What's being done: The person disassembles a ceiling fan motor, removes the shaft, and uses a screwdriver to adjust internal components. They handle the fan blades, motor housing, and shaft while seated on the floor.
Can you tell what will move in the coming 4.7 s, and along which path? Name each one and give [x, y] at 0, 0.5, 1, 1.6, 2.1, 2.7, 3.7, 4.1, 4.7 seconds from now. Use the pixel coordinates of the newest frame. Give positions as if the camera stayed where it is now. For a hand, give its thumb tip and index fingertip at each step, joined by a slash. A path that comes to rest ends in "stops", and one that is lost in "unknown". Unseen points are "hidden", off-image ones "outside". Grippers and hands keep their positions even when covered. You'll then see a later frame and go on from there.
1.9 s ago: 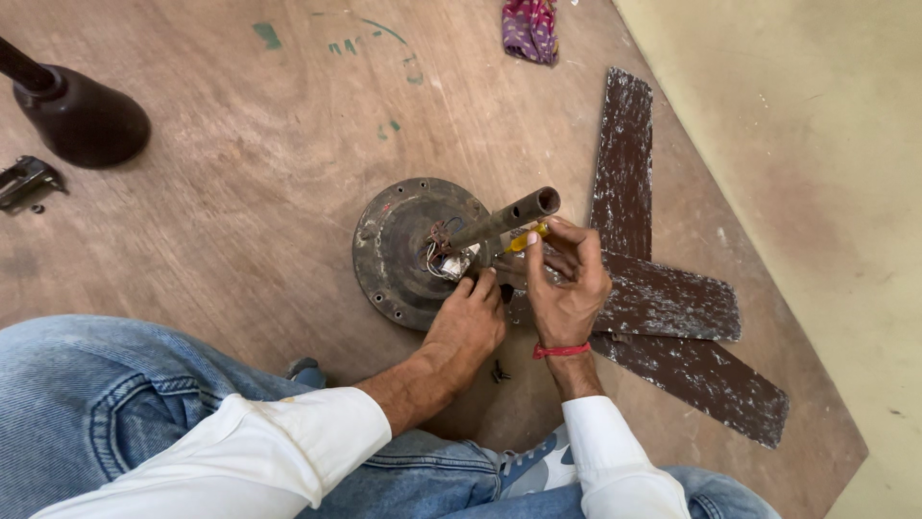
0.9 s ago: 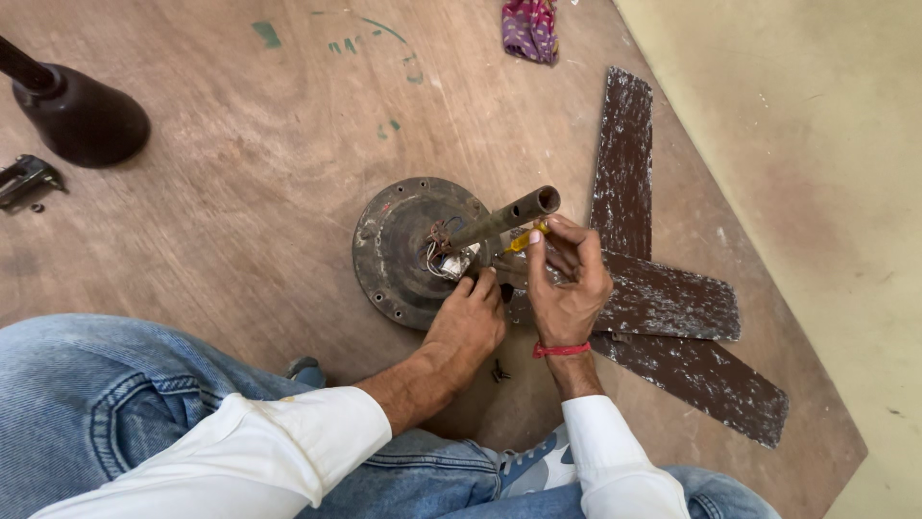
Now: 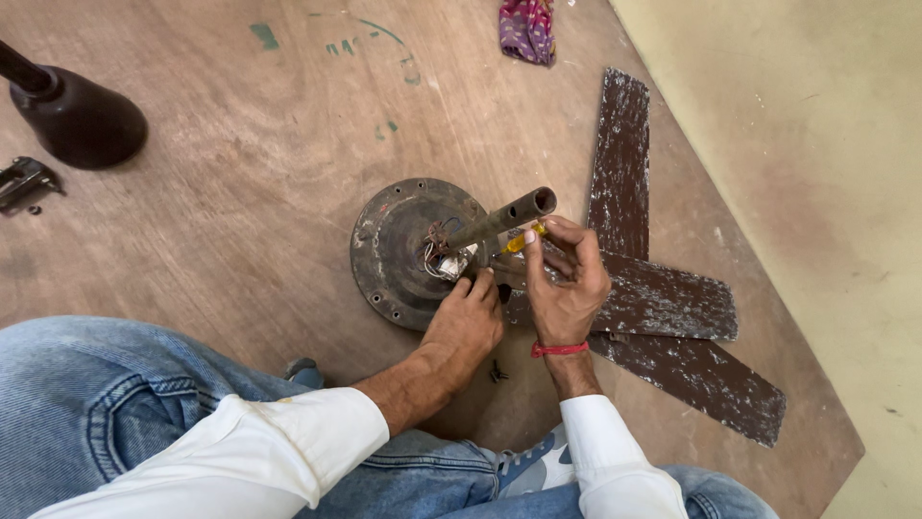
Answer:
left hand: [468, 342]/[483, 307] [474, 336]/[484, 306] [507, 355]/[515, 351] [587, 196]/[568, 202] [572, 185]/[533, 221] stops

